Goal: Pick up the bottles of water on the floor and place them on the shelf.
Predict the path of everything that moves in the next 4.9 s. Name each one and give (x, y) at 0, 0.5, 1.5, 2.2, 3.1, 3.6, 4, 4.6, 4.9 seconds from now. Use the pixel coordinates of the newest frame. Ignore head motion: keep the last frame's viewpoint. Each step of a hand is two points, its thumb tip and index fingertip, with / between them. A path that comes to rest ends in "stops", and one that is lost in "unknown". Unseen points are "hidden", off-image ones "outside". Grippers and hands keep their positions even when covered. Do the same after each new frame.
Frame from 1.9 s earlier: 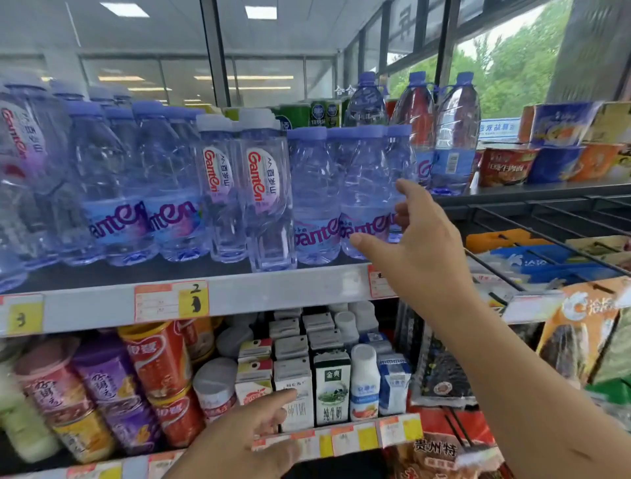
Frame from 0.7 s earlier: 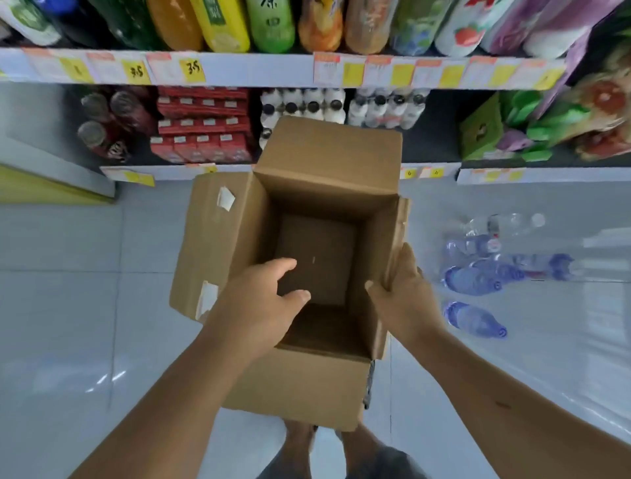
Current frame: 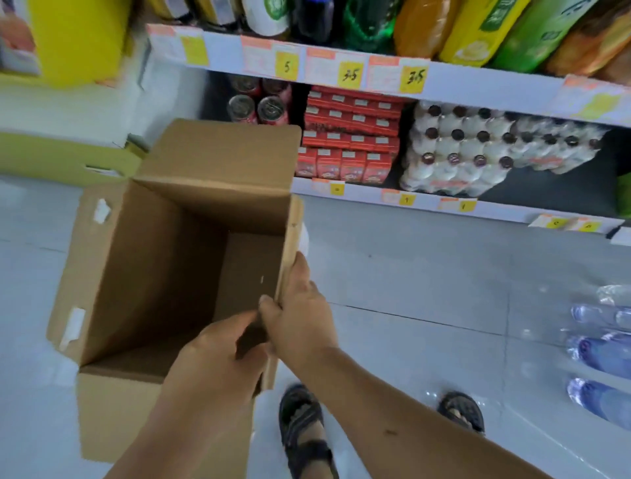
open cardboard box: (177, 291) (168, 278) hidden hidden hidden hidden hidden hidden hidden
blue-capped Ganten water bottle: (601, 400) (601, 400) (601, 400) outside hidden hidden hidden hidden hidden
left hand: (270, 336)/(278, 324) (285, 311)/(289, 258) outside outside unknown
right hand: (265, 293)/(291, 250) (300, 284)/(307, 250) outside outside unknown

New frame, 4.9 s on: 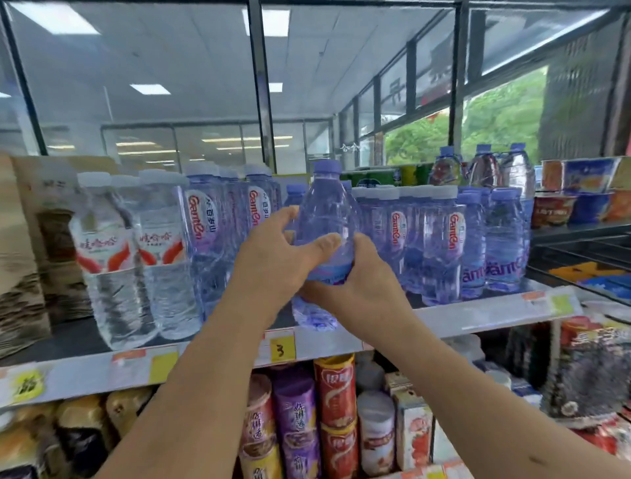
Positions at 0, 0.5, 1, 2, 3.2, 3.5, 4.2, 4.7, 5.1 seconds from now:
blue-capped Ganten water bottle: (324, 245) (313, 250) (309, 250) hidden hidden hidden (307, 249) stops
blue-capped Ganten water bottle: outside outside outside outside outside outside outside outside (418, 426)
left hand: (344, 234)/(319, 209) (313, 267)/(293, 231) (308, 267)/(283, 233) outside outside outside outside outside (458, 472)/(418, 380)
right hand: (301, 281)/(338, 244) (295, 285)/(322, 254) (301, 292)/(332, 244) outside outside outside outside (622, 418)/(582, 414) (435, 456)/(408, 381)

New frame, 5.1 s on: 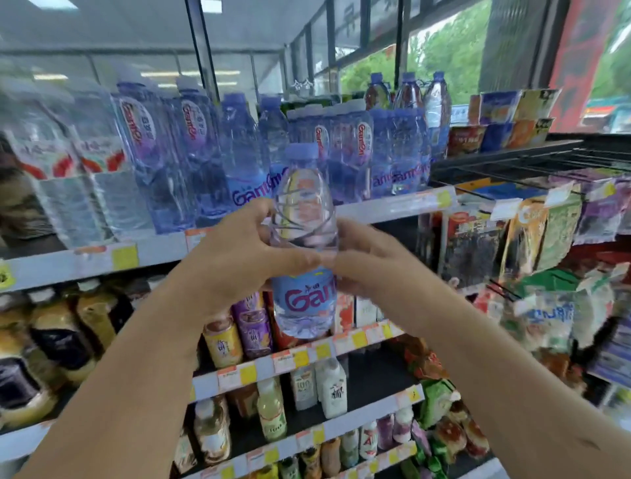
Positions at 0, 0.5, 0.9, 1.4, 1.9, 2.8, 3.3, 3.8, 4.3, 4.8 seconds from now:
blue-capped Ganten water bottle: (304, 242) (316, 181) (301, 132) (286, 147) (296, 133) stops
small white-capped Ganten water bottle: outside outside outside outside outside outside outside outside outside (527, 355)
left hand: (323, 259)/(308, 221) (319, 203)/(277, 170) (272, 211)/(271, 197) (276, 228)/(277, 214) (309, 247)/(310, 235) outside outside outside outside (548, 395)/(503, 337)
right hand: (318, 264)/(306, 229) (295, 240)/(303, 208) (289, 177)/(309, 151) (283, 186)/(307, 154) (306, 212)/(318, 182) outside outside outside outside/(518, 475) (510, 302)/(519, 304)

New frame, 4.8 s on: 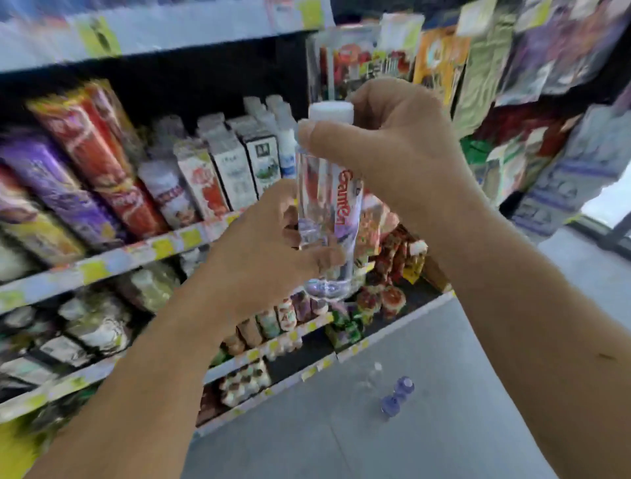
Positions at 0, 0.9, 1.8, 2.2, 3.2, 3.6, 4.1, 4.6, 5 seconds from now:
small white-capped Ganten water bottle: (330, 202) outside outside outside outside outside stops
left hand: (352, 249)/(327, 189) outside outside outside outside (123, 66)/(126, 37) (327, 268)/(332, 248) (372, 393)/(371, 376) (366, 413)/(366, 401)
right hand: (300, 124)/(338, 140) outside outside outside outside (140, 44)/(158, 9) (352, 286)/(355, 277) (407, 412)/(411, 402) (390, 412)/(395, 404)

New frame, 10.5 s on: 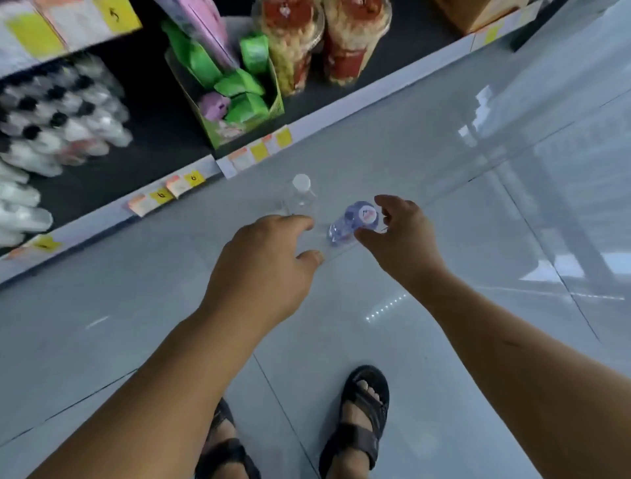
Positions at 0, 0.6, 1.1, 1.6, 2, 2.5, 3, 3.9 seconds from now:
tall white-capped Ganten water bottle: (353, 222) (365, 215) hidden hidden hidden hidden hidden hidden
left hand: (318, 249)/(310, 217) (316, 251)/(308, 198) unknown
right hand: (359, 234)/(371, 205) (375, 204)/(380, 181) unknown

